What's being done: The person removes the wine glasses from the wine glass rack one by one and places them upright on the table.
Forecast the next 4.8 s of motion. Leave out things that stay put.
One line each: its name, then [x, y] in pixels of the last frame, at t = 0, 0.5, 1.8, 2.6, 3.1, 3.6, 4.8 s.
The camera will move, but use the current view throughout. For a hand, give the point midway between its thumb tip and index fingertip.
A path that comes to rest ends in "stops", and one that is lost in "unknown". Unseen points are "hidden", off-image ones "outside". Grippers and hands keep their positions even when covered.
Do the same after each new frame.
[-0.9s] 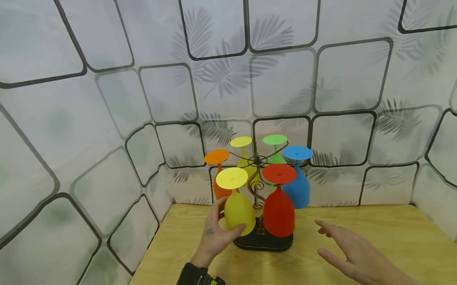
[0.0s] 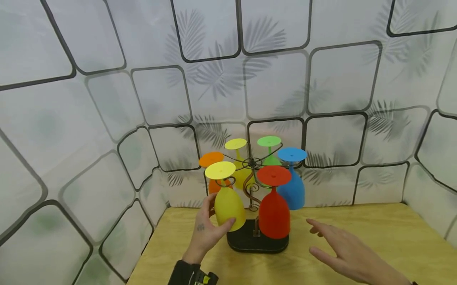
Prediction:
yellow plastic wine glass: [228, 201] [234, 199] [240, 212] [244, 226] [248, 231] [254, 239] [274, 249]
left hand: [227, 204] [234, 202] [240, 215] [244, 228] [246, 232] [251, 238] [252, 233]
right hand: [306, 233] [304, 233] [280, 231] [253, 235] [255, 241] [257, 248] [271, 254]

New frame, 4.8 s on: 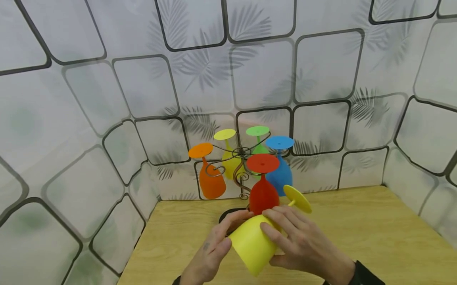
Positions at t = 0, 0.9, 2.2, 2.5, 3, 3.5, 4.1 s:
yellow plastic wine glass: [263, 235] [267, 239] [253, 241] [247, 242] [240, 244] stops
left hand: [241, 221] [243, 233] [247, 237] [241, 237] [235, 236] stops
right hand: [260, 239] [270, 236] [252, 244] [247, 245] [240, 246] stops

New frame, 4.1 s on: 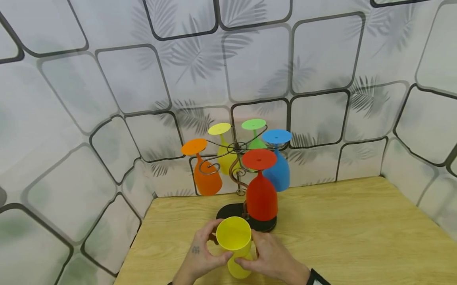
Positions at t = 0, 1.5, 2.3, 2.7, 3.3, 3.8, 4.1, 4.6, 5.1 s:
yellow plastic wine glass: [236, 245] [235, 261] stops
left hand: [231, 235] [224, 234] [218, 224] [216, 221] [213, 222] [211, 220] [215, 218] [215, 220] [217, 220]
right hand: [236, 246] [269, 226] [261, 194] [261, 193] [261, 196] [258, 200] [256, 200] [256, 192] [259, 188]

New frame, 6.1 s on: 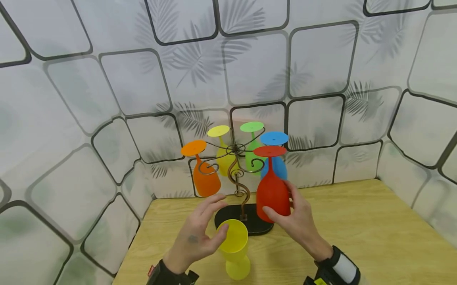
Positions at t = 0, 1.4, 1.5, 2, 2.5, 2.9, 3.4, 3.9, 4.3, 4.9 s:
red plastic wine glass: [272, 188] [274, 209] [274, 210] [274, 210] [274, 215] [277, 216] [281, 219] [287, 227] stops
left hand: [230, 213] [273, 220] [274, 221] [276, 223] [275, 223] [276, 220] [278, 226] [285, 235] [284, 236] [282, 225]
right hand: [273, 193] [276, 210] [276, 212] [276, 218] [281, 222] [306, 205] [305, 207] [297, 217] [304, 222] [304, 227]

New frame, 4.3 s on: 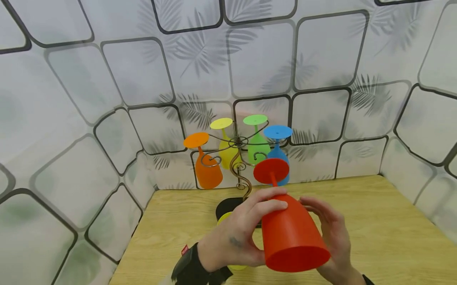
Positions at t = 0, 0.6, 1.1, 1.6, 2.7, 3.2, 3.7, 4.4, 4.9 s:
red plastic wine glass: [288, 224] [288, 221] [288, 225] [288, 225] [271, 225] [267, 232] [266, 235] stops
left hand: [284, 231] [283, 220] [283, 220] [285, 224] [267, 211] [264, 218] [263, 222] [244, 201] [210, 175]
right hand: [305, 217] [306, 222] [300, 222] [292, 222] [274, 220] [270, 226] [269, 228] [269, 227] [272, 222]

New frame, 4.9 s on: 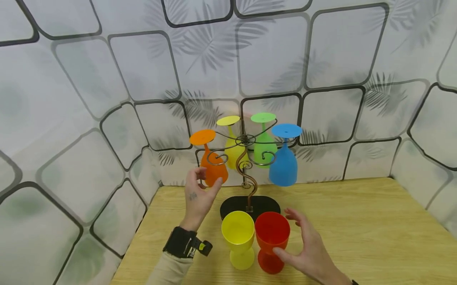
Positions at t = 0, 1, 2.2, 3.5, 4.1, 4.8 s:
orange plastic wine glass: [211, 161] [211, 160] [218, 159] [206, 173] [207, 182] [223, 198]
left hand: [215, 175] [210, 166] [217, 166] [204, 177] [205, 187] [220, 200]
right hand: [278, 226] [272, 227] [275, 228] [283, 224] [281, 225] [265, 221]

